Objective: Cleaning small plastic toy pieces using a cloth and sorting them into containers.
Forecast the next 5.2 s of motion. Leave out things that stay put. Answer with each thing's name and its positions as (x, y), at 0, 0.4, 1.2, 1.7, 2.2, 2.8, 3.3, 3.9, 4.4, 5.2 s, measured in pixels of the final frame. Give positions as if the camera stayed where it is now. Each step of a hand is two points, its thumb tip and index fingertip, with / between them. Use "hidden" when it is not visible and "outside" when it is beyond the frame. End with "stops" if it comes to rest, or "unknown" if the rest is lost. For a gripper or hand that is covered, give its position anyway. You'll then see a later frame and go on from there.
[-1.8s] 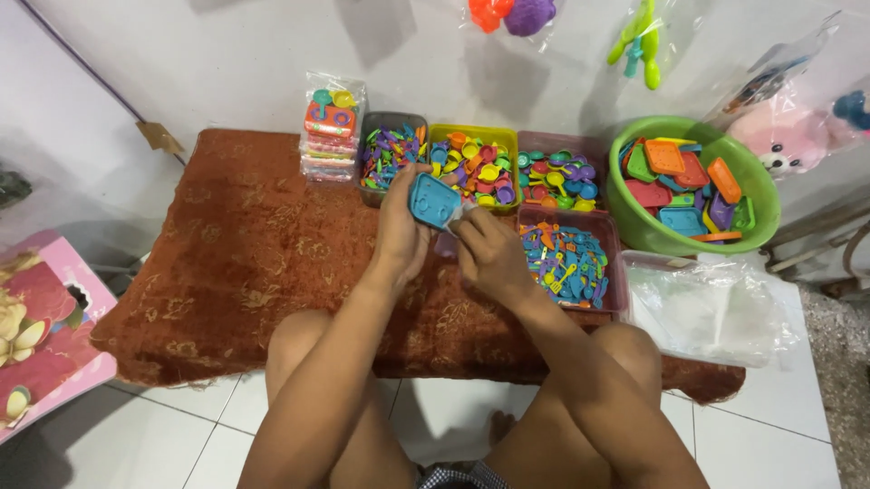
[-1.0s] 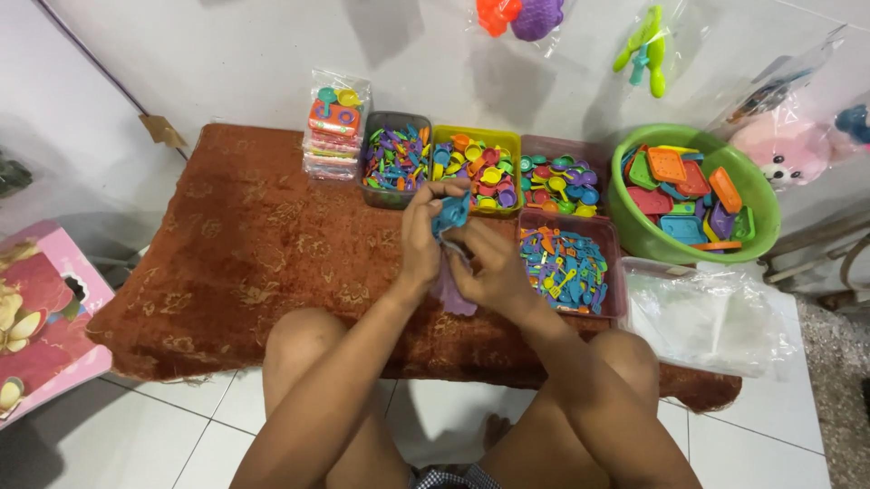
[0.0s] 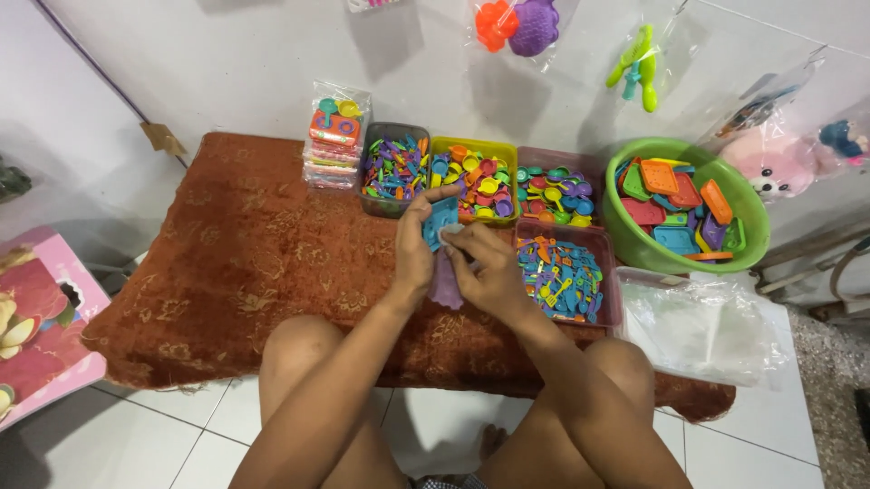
blue toy stove: (439, 221) (441, 221) (442, 226) (443, 229) (449, 230) (464, 238) (481, 220) (479, 236) (476, 241) (473, 246)
purple cleaning cloth: (447, 276) (450, 273) (455, 272) (460, 282) (452, 271) (464, 265) (473, 285) (483, 267) (481, 268) (483, 259)
left hand: (429, 211)/(458, 190) (427, 209)/(457, 187) (427, 204)/(457, 194) (428, 204)/(460, 198) (438, 210)/(469, 200) (464, 225)/(486, 210) (497, 234)/(491, 187) (490, 222)/(491, 224) (489, 224)/(493, 212) (487, 213)/(486, 260)
right hand: (445, 244)/(437, 239) (454, 240)/(443, 235) (453, 241)/(446, 235) (463, 237)/(458, 232) (460, 233)/(470, 206) (480, 229)/(479, 221) (491, 233)/(484, 228) (494, 225)/(494, 215) (493, 222)/(490, 219) (486, 226)/(490, 222)

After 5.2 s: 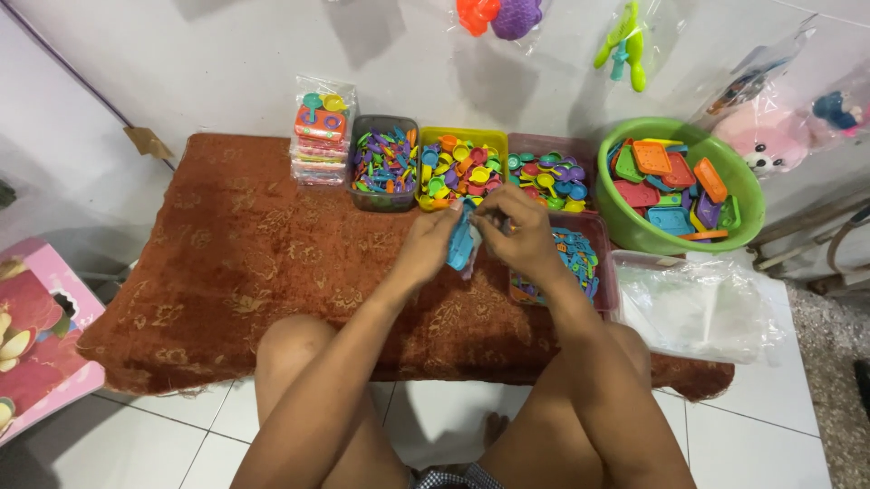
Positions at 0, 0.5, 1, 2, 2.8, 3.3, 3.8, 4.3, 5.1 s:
blue toy stove: (461, 238) (463, 231) (464, 250) (459, 266) (469, 281) (466, 293) (450, 289) stops
purple cleaning cloth: (472, 250) (471, 272) (471, 267) (473, 267) (518, 226) (480, 237) (416, 220) (414, 226) (425, 205)
left hand: (473, 204)/(475, 251) (466, 206)/(468, 178) (467, 210)/(472, 192) (468, 202)/(474, 254) (490, 295)/(456, 261) (486, 273)/(485, 263) (467, 253)/(469, 243) (384, 267)/(390, 256) (367, 286)/(375, 273)
right hand: (473, 217)/(477, 212) (479, 223)/(476, 217) (481, 220)/(480, 215) (469, 227)/(476, 223) (535, 187)/(550, 198) (509, 197)/(529, 200) (547, 179)/(546, 179) (523, 195)/(519, 176) (559, 154)/(561, 154)

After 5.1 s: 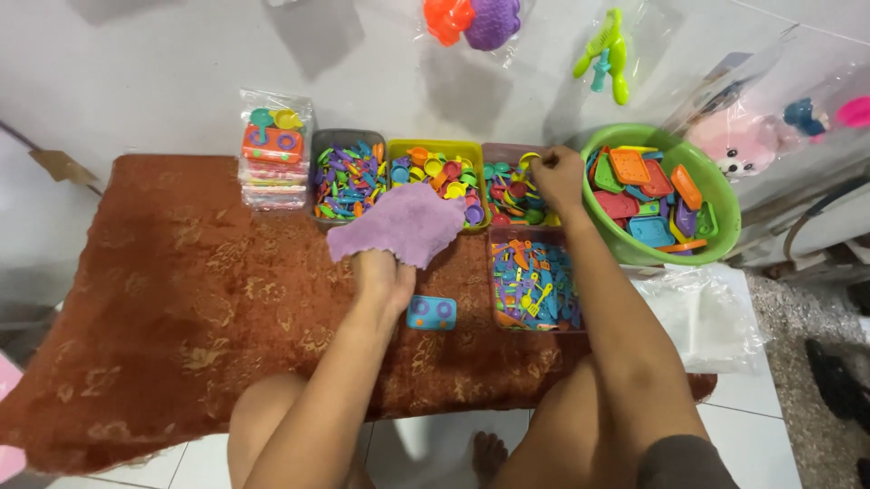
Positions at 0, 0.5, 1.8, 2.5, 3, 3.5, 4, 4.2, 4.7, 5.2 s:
purple cleaning cloth: (400, 225) (416, 224) (458, 220) (441, 221) (445, 219) (430, 219) (438, 226) (430, 222) (444, 242) (437, 206)
small yellow toy pan: (529, 160) (438, 218) (495, 218) (491, 221) (487, 223) (472, 224) (479, 228) (467, 233) hidden hidden
left hand: (342, 320)/(350, 304) (432, 250)/(439, 231) (448, 224)/(463, 206) (439, 237)/(447, 212) (442, 229)/(450, 211) (435, 221)/(438, 204) (443, 228)/(438, 207) (435, 217)/(433, 201) (445, 246)/(455, 232) (431, 225)/(441, 206)
right hand: (537, 162)/(539, 162) (442, 226)/(443, 217) (480, 222)/(475, 215) (468, 217)/(467, 217) (470, 218)/(469, 220) (469, 225)/(466, 220) (468, 225)/(470, 220) (466, 223)/(466, 221) (468, 234)/(466, 228) (462, 231)/(453, 234)

